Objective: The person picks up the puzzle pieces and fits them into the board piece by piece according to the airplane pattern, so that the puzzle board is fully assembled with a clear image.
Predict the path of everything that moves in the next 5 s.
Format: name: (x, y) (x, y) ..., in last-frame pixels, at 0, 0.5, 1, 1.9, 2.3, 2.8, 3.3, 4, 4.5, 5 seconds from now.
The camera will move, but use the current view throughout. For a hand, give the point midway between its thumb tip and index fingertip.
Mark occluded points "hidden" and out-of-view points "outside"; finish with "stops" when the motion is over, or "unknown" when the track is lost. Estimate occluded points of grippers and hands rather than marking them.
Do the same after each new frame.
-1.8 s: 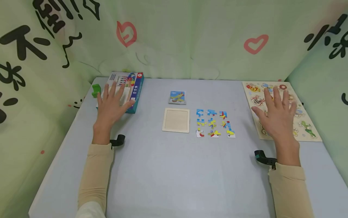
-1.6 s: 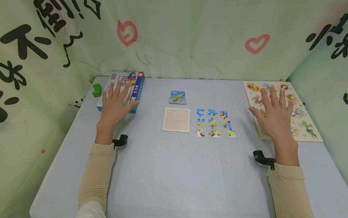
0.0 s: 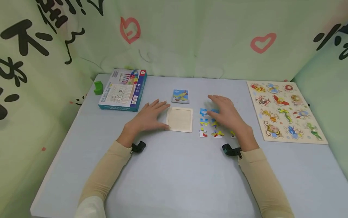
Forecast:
blue sky corner puzzle piece: (203, 112) (203, 112) (203, 111) (203, 111) (203, 111) (194, 108) (188, 109) (179, 111) (176, 113) (174, 113)
right hand: (212, 104) (208, 109) (207, 110) (207, 111) (207, 110) (201, 107) (194, 107) (184, 108) (181, 109) (182, 111)

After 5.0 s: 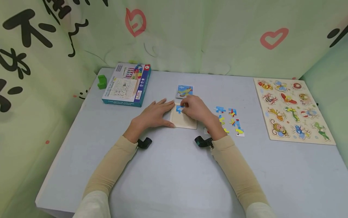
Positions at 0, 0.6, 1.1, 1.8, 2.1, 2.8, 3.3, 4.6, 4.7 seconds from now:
blue sky edge puzzle piece: (220, 110) (220, 110) (220, 110) (220, 110) (220, 110) (220, 109) (219, 110) (213, 106) (210, 106)
right hand: (186, 108) (184, 108) (184, 108) (196, 105) (215, 105) (224, 109) (224, 110) (220, 106) (216, 105)

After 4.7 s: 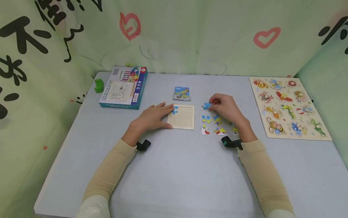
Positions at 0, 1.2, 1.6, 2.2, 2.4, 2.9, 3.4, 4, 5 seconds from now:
blue sky edge puzzle piece: (207, 106) (182, 109) stops
right hand: (213, 105) (189, 108) (188, 108) (185, 110) (185, 110) (185, 110) (186, 109) (198, 106) (235, 110)

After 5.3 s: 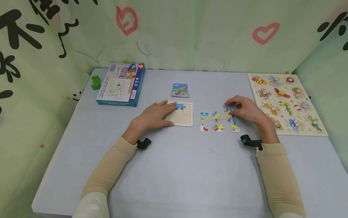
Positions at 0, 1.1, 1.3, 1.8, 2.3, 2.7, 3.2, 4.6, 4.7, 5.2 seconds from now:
puzzle piece with red airplane tail: (228, 110) (230, 108) (229, 108) (229, 109) (228, 108) (226, 107) (216, 104) (188, 107) stops
right hand: (232, 109) (232, 108) (232, 108) (231, 110) (230, 109) (229, 107) (220, 105) (191, 107) stops

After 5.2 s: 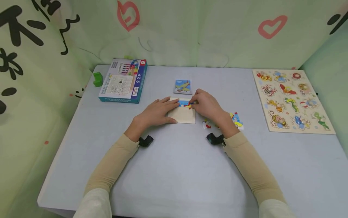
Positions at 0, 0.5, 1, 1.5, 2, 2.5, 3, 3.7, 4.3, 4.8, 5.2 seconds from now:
blue and yellow edge puzzle piece: (207, 113) (207, 113) (207, 113) (207, 113) (208, 113) (207, 113) (207, 113) (206, 112) (199, 111) (186, 111) (176, 110)
right hand: (195, 105) (197, 104) (197, 104) (207, 106) (213, 113) (213, 116) (213, 115) (212, 115) (205, 113) (192, 113) (184, 113)

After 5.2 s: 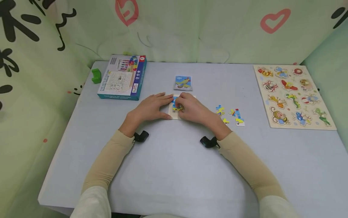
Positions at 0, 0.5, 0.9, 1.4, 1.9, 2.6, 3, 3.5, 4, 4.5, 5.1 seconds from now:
right hand: (184, 110) (182, 109) (181, 108) (181, 107) (181, 107) (185, 107) (191, 105) (209, 104) (219, 106) (225, 108) (226, 110)

